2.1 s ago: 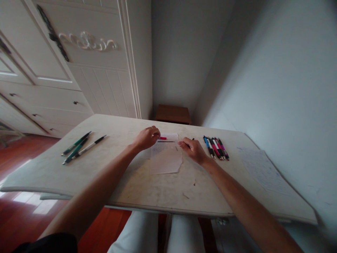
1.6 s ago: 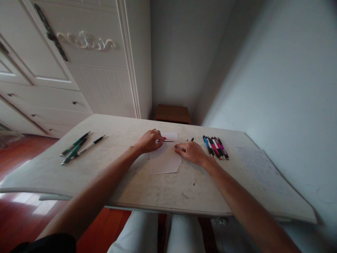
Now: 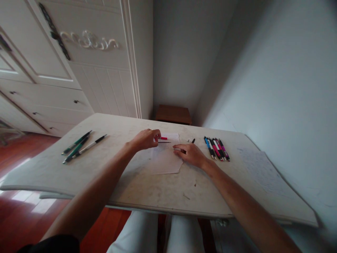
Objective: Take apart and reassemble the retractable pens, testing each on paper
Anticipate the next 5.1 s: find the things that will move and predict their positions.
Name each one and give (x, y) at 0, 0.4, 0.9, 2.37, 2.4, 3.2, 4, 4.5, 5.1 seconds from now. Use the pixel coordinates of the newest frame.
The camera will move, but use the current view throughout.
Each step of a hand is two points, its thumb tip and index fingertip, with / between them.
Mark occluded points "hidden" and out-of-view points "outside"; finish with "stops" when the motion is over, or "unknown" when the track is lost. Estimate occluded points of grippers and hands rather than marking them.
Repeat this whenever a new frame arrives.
thin ink refill: (164, 142) (163, 141) (174, 143) (178, 156) (178, 156) (180, 148) (179, 149) (178, 144) (180, 141)
left hand: (155, 142)/(159, 139) (155, 142)/(159, 140) (165, 142)/(170, 141) (169, 144)/(170, 144) (169, 144)/(170, 144) (170, 147)/(171, 147) (171, 149)/(172, 149) (170, 143)/(170, 143) (170, 142)/(171, 136)
right hand: (175, 152)/(172, 148) (175, 151)/(172, 147) (177, 143)/(177, 138) (180, 156)/(179, 157) (180, 156)/(179, 157) (183, 150)/(182, 151) (181, 150)/(181, 150) (182, 146)/(182, 143) (183, 143)/(183, 144)

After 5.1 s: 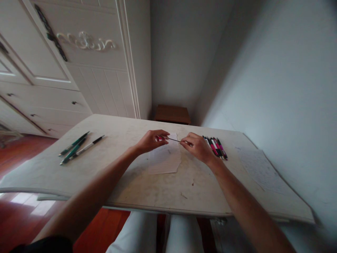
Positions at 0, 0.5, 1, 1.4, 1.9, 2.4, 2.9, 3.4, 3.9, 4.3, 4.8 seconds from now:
pink pen barrel: (160, 139) (159, 139) (160, 130) (162, 135) (164, 137) (169, 141) (169, 142) (166, 136) stops
thin ink refill: (177, 141) (180, 139) (182, 136) (182, 138) (180, 139) (179, 142) (178, 142) (177, 133) stops
small metal spring: (169, 151) (169, 151) (169, 151) (169, 151) (169, 151) (169, 151) (169, 151) (169, 151) (169, 151) (174, 147) (179, 141)
left hand: (167, 142)/(169, 136) (158, 138)/(158, 138) (159, 132)/(158, 131) (160, 136)/(159, 135) (163, 138)/(162, 137) (166, 143)/(166, 141) (167, 144)/(168, 142) (166, 139)/(165, 135) stops
right hand: (181, 143)/(181, 144) (184, 140)/(183, 142) (186, 138)/(185, 139) (186, 139)/(184, 141) (184, 141)/(183, 142) (181, 142)/(181, 145) (180, 143)/(179, 144) (171, 154)/(168, 147) (170, 155)/(170, 156) (170, 156)/(171, 156) (172, 153)/(173, 155)

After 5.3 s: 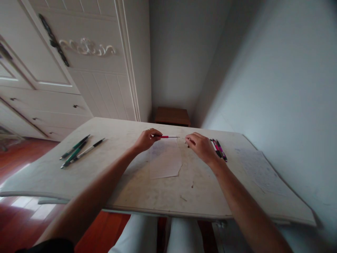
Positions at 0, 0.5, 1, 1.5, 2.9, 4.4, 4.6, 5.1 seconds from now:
pink pen barrel: (162, 136) (163, 138) (163, 138) (166, 141) (164, 138) (169, 144) stops
black pen grip section: (189, 145) (189, 145) (189, 145) hidden (189, 136) (177, 143) stops
left hand: (160, 138)/(162, 137) (161, 139)/(163, 138) (161, 139)/(163, 138) (165, 141)/(167, 141) (163, 139)/(164, 139) (167, 145)/(168, 145) stops
right hand: (186, 139)/(185, 141) (186, 142)/(184, 144) (186, 141)/(184, 143) (183, 143)/(181, 145) (190, 138)/(189, 136) (180, 144)/(178, 142) stops

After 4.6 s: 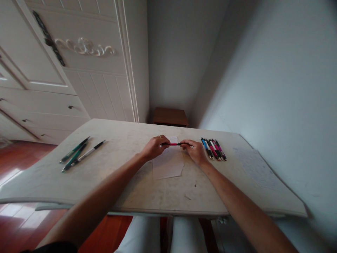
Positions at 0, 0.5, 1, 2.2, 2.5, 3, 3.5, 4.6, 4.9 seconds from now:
left hand: (168, 145)/(170, 146) (168, 145)/(169, 144) (166, 145)/(173, 143) (170, 140)/(170, 144) (172, 144)/(171, 139) (170, 142)/(170, 142) (168, 140)/(168, 144) (169, 139)/(168, 143) (171, 142)/(169, 133)

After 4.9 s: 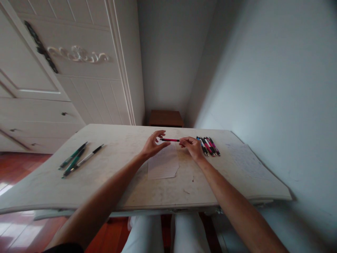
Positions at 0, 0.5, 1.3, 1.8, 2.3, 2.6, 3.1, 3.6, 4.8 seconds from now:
left hand: (168, 142)/(166, 134) (169, 143)/(164, 131) (167, 139)/(166, 145) (168, 141)/(169, 141) (160, 135)/(161, 134) (160, 136)/(162, 135) (161, 137)/(162, 136) (163, 139)/(164, 138) (168, 142)/(166, 135)
right hand: (180, 140)/(180, 141) (181, 140)/(180, 141) (180, 141)/(180, 142) (181, 142)/(180, 145) (190, 136)/(187, 134) (185, 144)/(181, 143) (186, 139)/(185, 138) (183, 141)/(182, 140) (190, 134)/(188, 141)

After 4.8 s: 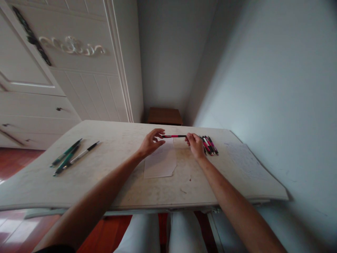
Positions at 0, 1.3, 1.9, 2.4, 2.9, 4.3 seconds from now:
pink pen barrel: (171, 136) (168, 137) (157, 134) (144, 138) (149, 135) (156, 144)
black pen grip section: (182, 136) (179, 136) (163, 143) (150, 148) (153, 148) (163, 150)
silver pen tip cone: (186, 136) (185, 136) (167, 148) (152, 153) (155, 152) hidden
left hand: (166, 141)/(164, 133) (164, 139)/(163, 138) (154, 126)/(155, 127) (141, 125)/(142, 130) (142, 122)/(150, 126) (154, 130)/(147, 142)
right hand: (189, 133)/(187, 140) (186, 134)/(186, 142) (181, 138)/(176, 144) (181, 138)/(177, 146) (181, 138)/(177, 146) (164, 154)/(166, 161)

